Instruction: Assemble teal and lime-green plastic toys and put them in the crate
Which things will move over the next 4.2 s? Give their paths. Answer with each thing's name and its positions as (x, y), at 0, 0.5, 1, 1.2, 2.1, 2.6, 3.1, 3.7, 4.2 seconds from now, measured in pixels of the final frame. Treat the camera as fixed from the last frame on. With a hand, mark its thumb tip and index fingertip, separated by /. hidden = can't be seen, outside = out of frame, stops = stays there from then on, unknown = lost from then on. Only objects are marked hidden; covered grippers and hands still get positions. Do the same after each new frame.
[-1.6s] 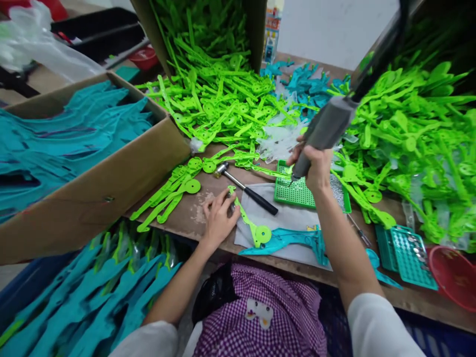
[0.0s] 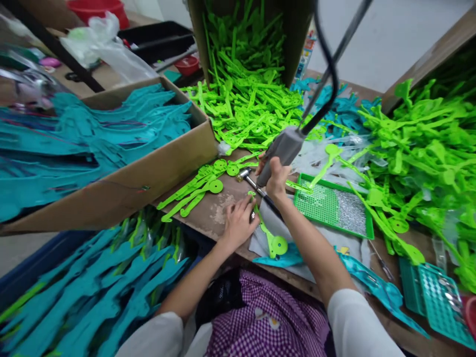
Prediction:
gray electric screwdriver: (280, 155) (262, 162) (314, 146) (385, 172) (374, 174) (304, 197) (335, 187) (370, 175) (360, 175)
lime-green toy limb with clear blade: (266, 231) (265, 232) (263, 229) (263, 229) (265, 228) (265, 229) (265, 233) (261, 222) (260, 219)
left hand: (255, 214)/(257, 202) (256, 215)/(257, 202) (255, 214)/(257, 202) (255, 213)/(257, 201) (255, 212)/(256, 202) (254, 210)/(257, 203) (253, 211)/(256, 203) (277, 234)/(280, 229) (284, 233)/(278, 231)
right hand: (276, 155)/(262, 162) (247, 167)/(246, 174) (297, 151)/(278, 152) (378, 166)/(351, 166) (377, 176)/(351, 171) (299, 215)/(275, 201) unknown

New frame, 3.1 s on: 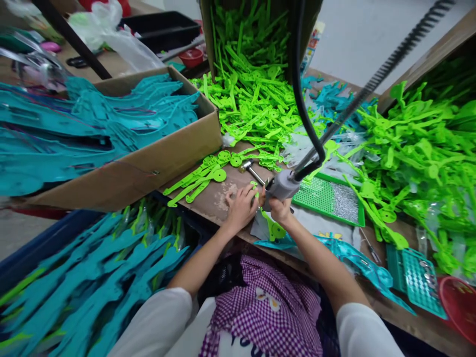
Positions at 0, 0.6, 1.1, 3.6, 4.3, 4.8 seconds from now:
gray electric screwdriver: (342, 174) (380, 164) (374, 165) (356, 214) (383, 187) (286, 129)
lime-green toy limb with clear blade: (267, 219) (263, 208) (262, 206) (260, 207) stops
teal toy bow body: (332, 248) (332, 248) (332, 248) (332, 248) (332, 248) (319, 243)
left hand: (256, 199)/(258, 192) (278, 219)/(281, 215) (285, 219)/(279, 218) (280, 222)/(279, 220) (277, 220)/(272, 217) (277, 220)/(275, 214)

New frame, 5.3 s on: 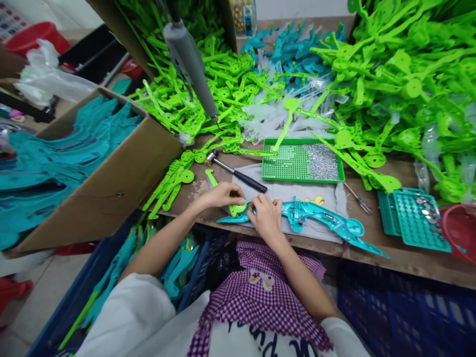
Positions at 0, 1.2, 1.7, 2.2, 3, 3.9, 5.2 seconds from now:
lime-green toy limb with clear blade: (223, 195) (239, 212) (240, 218) (239, 205) (219, 201) stops
teal toy bow body: (296, 213) (305, 220) (306, 224) (294, 214) (287, 211) (290, 211) (287, 215)
left hand: (245, 203)/(243, 201) (261, 208)/(266, 206) unknown
right hand: (251, 206)/(251, 208) (256, 238)/(255, 217) (261, 245)/(258, 222) (248, 224)/(245, 208) (245, 212)/(241, 206) (245, 210)/(242, 208) (248, 208)/(242, 206)

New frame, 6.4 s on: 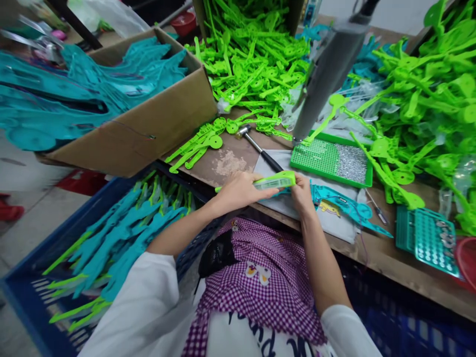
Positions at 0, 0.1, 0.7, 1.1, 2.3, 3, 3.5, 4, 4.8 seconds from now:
lime-green toy limb with clear blade: (265, 182) (264, 182) (263, 186) (258, 177) (246, 171) (248, 168) (259, 182) (254, 195) (251, 200)
left hand: (275, 191)/(265, 188) (275, 191)/(264, 189) (275, 194)/(263, 192) (259, 190)/(262, 176) (270, 196)/(276, 176) (274, 188)/(280, 181) (266, 190)/(260, 179) (270, 201)/(249, 198) (270, 206)/(252, 201)
right hand: (284, 177)/(278, 178) (284, 177)/(278, 178) (280, 181)/(277, 179) (287, 178)/(283, 177) (278, 192)/(276, 183) (280, 193)/(279, 189) (285, 184)/(297, 193) unknown

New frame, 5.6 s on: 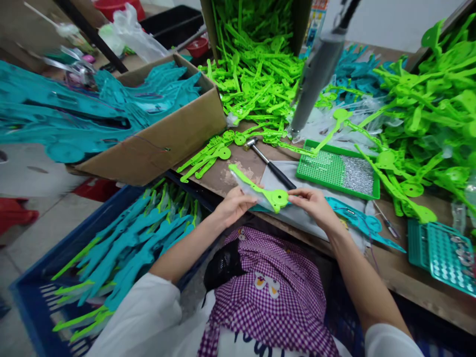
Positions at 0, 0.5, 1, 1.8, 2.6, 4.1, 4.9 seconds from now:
lime-green toy limb with clear blade: (260, 190) (253, 183) (251, 185) (258, 181) stops
left hand: (259, 197)/(257, 185) (249, 178)/(241, 168) (259, 191)/(256, 176) (268, 200)/(273, 190) (268, 202)/(284, 200) (269, 203)/(283, 197) (268, 199)/(276, 181)
right hand: (287, 198)/(284, 196) (271, 195)/(271, 198) (272, 196)/(276, 200) (282, 198)/(282, 198) (289, 200)/(288, 203) (304, 200)/(304, 203) (273, 213)/(272, 196)

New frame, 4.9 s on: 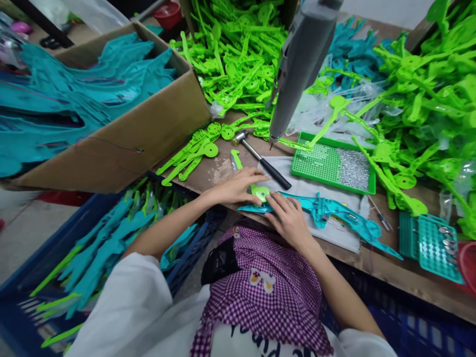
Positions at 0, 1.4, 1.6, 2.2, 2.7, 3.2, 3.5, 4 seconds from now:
lime-green toy limb with clear blade: (248, 180) (266, 177) (273, 181) (257, 183) (245, 177) (242, 172) stops
teal toy bow body: (320, 208) (318, 214) (326, 221) (313, 216) (307, 215) (322, 207) (316, 203) (320, 206)
left hand: (261, 202)/(270, 181) (256, 220)/(259, 209) (255, 228)/(260, 220) (232, 225)/(237, 221) (250, 211)/(258, 200) (252, 206)/(257, 191) (247, 202)/(251, 187) (247, 202)/(252, 187)
right hand: (268, 215)/(266, 198) (286, 207)/(287, 191) (289, 212)/(294, 198) (280, 210)/(275, 195) (263, 213)/(255, 193) (300, 180)/(287, 164) (330, 224)/(330, 216) (350, 203)/(343, 207)

